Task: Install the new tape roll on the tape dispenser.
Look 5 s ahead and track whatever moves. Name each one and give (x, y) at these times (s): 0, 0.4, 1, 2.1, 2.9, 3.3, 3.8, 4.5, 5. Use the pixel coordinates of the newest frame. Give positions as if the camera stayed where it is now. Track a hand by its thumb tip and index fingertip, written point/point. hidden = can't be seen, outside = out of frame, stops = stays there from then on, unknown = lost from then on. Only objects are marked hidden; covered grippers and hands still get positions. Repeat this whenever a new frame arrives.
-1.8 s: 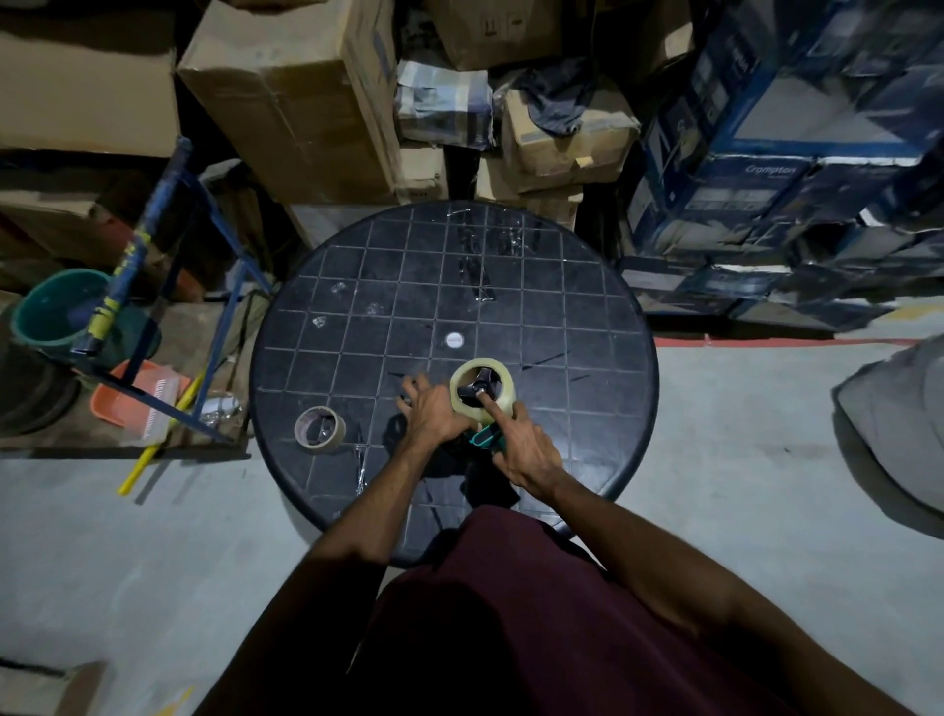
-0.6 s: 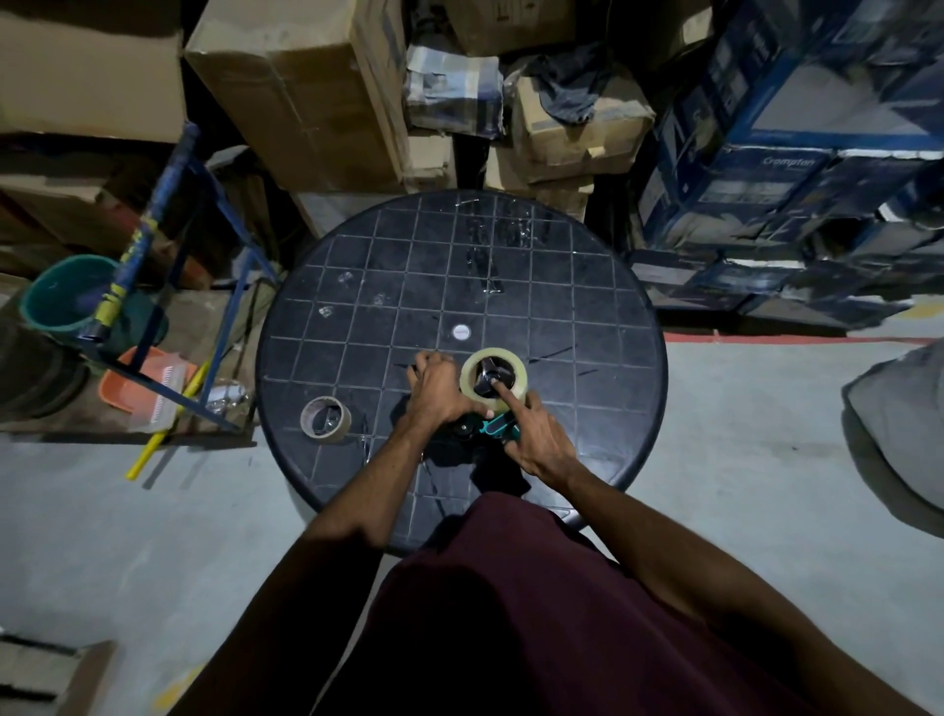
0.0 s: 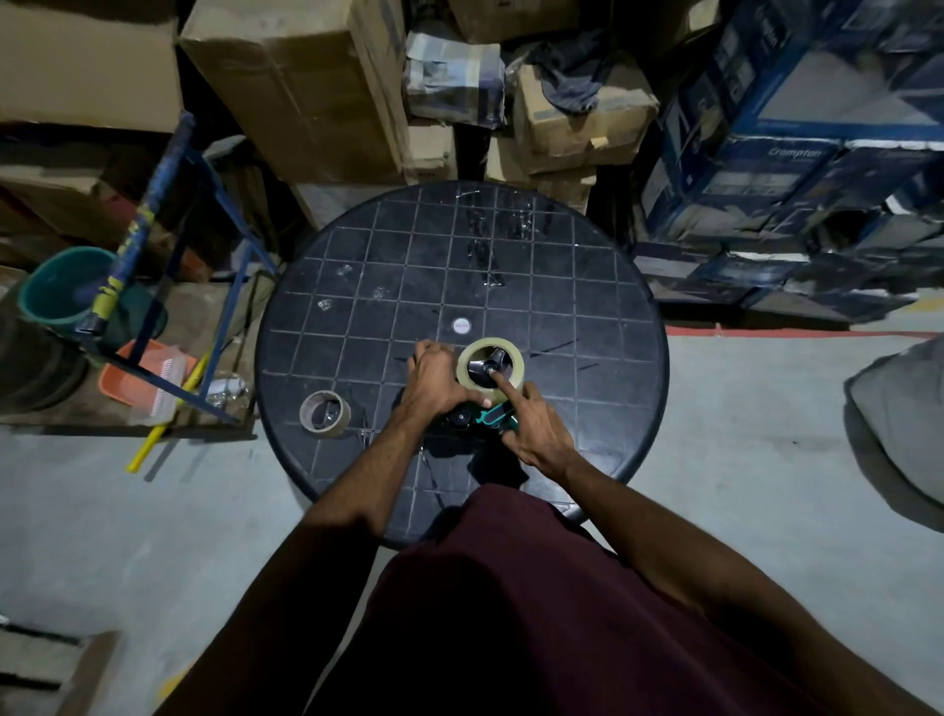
teal tape dispenser: (491, 413) (487, 410) (485, 432) (489, 429) (489, 415) (479, 406) (469, 389) (469, 403) (473, 404)
yellowish clear tape roll: (490, 369) (486, 366) (487, 401) (493, 398) (490, 378) (478, 367) (463, 345) (463, 361) (469, 367)
left hand: (493, 405)/(459, 378) (497, 398)/(466, 352) (468, 410)/(449, 410) (466, 422)/(464, 422) (474, 410)/(463, 411) (463, 404)/(454, 400) (445, 387)/(447, 380) (448, 397)/(442, 396) (459, 402)/(453, 403)
right hand: (514, 432)/(498, 370) (511, 428)/(494, 365) (501, 439)/(490, 402) (509, 444)/(520, 388) (512, 430)/(499, 374) (502, 418)/(483, 366) (503, 396)/(469, 348) (490, 408)/(464, 364) (499, 415)/(475, 370)

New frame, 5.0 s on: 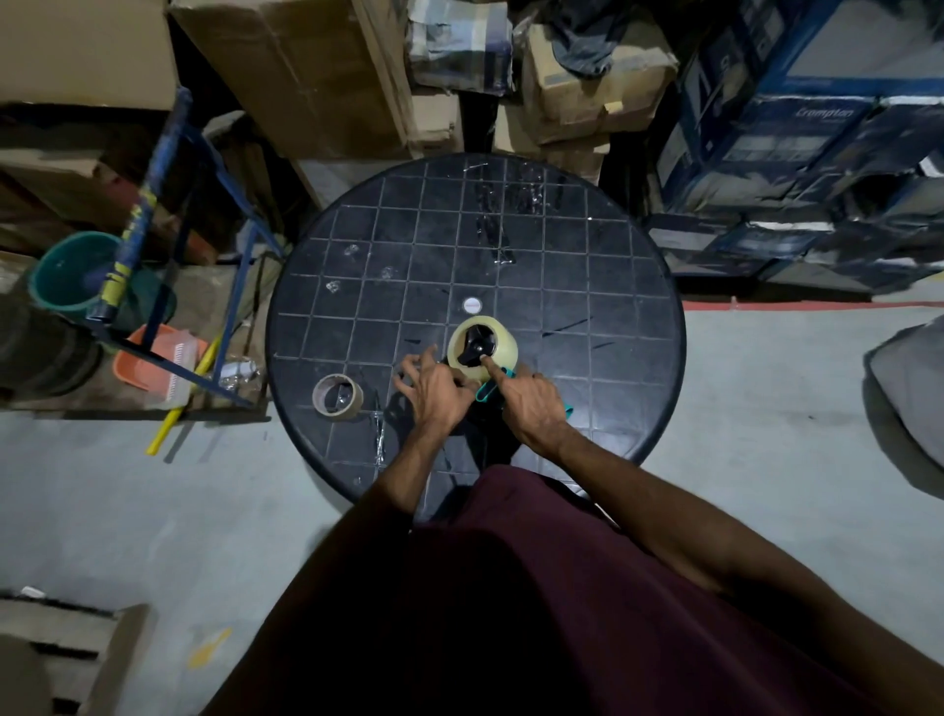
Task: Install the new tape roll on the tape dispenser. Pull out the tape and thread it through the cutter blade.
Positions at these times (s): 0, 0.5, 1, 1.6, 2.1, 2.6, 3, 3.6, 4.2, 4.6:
teal tape dispenser: (487, 387) (491, 385) (494, 390) (482, 387) (503, 389) (499, 394) (500, 402) (503, 401) (515, 397) (518, 395)
yellowish clear tape roll: (482, 348) (488, 345) (490, 361) (475, 356) (502, 361) (507, 374) (509, 386) hidden hidden hidden
left hand: (473, 385)/(466, 386) (476, 384)/(475, 386) (466, 396)/(467, 393) (454, 396)/(451, 393) (471, 410)/(457, 406) (470, 387)/(464, 389) (467, 384)/(465, 385) (464, 380)/(462, 382) (460, 387)/(463, 396) (524, 431)/(523, 447)
right hand: (513, 397)/(489, 351) (509, 402)/(522, 357) (498, 405)/(519, 390) (498, 398)/(509, 385) (505, 395)/(532, 389) (500, 401)/(521, 403) (503, 402)/(520, 414) (511, 406)/(525, 417) (524, 416)/(530, 422) (524, 409)/(522, 418)

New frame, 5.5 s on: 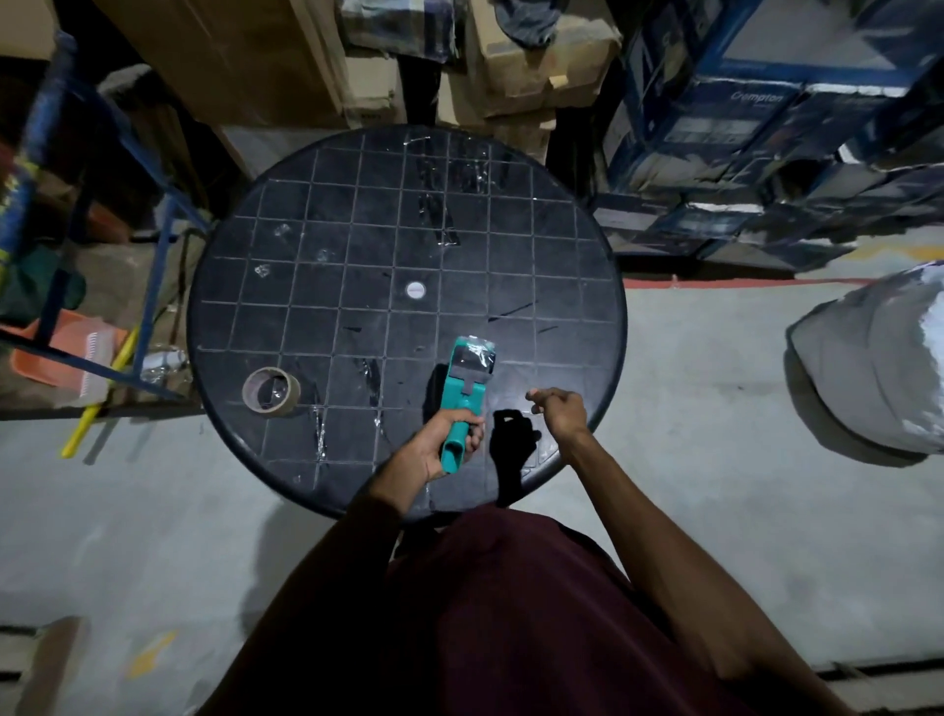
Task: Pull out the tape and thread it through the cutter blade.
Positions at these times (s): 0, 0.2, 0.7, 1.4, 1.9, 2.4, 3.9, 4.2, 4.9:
teal tape dispenser: (465, 393) (470, 380) (438, 355) (455, 364) (470, 396) (476, 423) (516, 429) (519, 439) (522, 444)
yellowish clear tape roll: hidden (447, 360) (408, 328) (422, 337) (439, 358) (450, 377) (512, 395) (522, 403) (533, 407)
left hand: (478, 428)/(479, 427) (489, 415)/(484, 417) (465, 389)/(464, 385) (476, 400)/(484, 390) (480, 438)/(474, 438) (476, 465)/(471, 461) (517, 456)/(500, 459) (525, 459)/(500, 456) (521, 469)/(498, 456)
right hand: (543, 398)/(531, 398) (564, 405)/(551, 405) (525, 376)/(514, 383) (536, 379)/(518, 397) (515, 399)/(506, 413) (516, 446)/(507, 444) (547, 386)/(534, 380) (558, 404)/(542, 394) (563, 414)/(550, 403)

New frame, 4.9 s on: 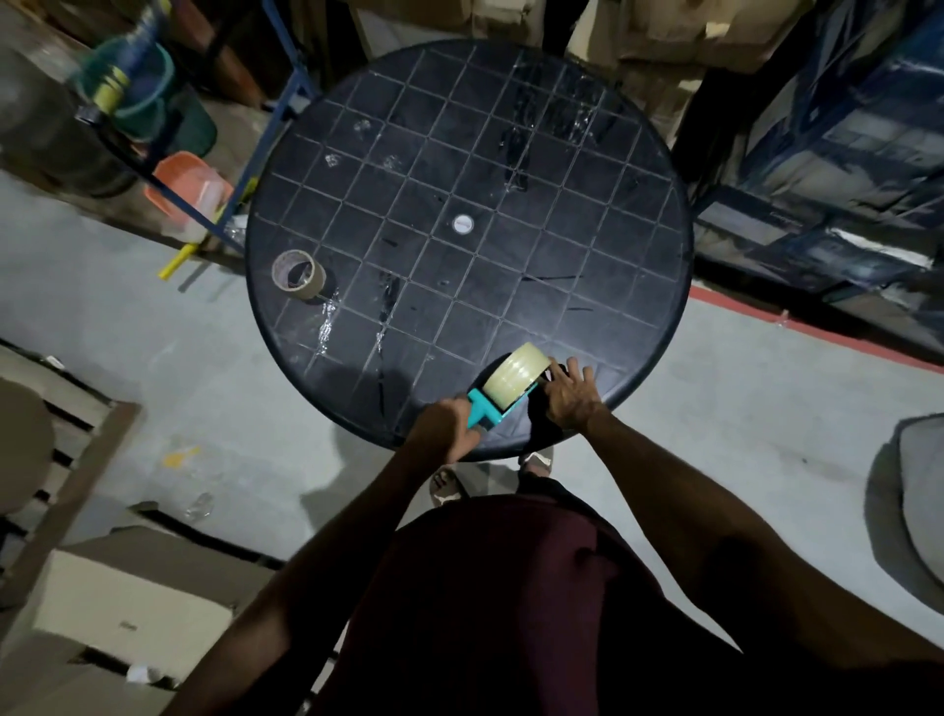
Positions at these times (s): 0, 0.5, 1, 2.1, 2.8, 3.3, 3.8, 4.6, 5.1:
teal tape dispenser: (490, 406) (463, 429) (470, 352) (391, 393) (401, 409) (433, 374) (463, 315) (454, 237) (459, 207)
yellowish clear tape roll: (516, 375) (484, 397) (454, 313) (402, 365) (423, 370) (464, 331) (491, 280) (478, 208) (481, 174)
left hand: (476, 428)/(464, 408) (460, 416)/(465, 420) (458, 363)/(455, 366) (394, 399)/(414, 406) (423, 439)/(424, 439) (452, 421)/(457, 406) (473, 358)/(476, 349) (456, 267)/(466, 265) (457, 230)/(462, 225)
right hand: (546, 395)/(542, 381) (548, 393)/(530, 365) (548, 401)/(532, 368) (504, 412)/(491, 406) (431, 404)/(429, 418) (457, 397)/(463, 381) (485, 332)/(487, 322) (476, 245)/(475, 240) (475, 240)/(477, 213)

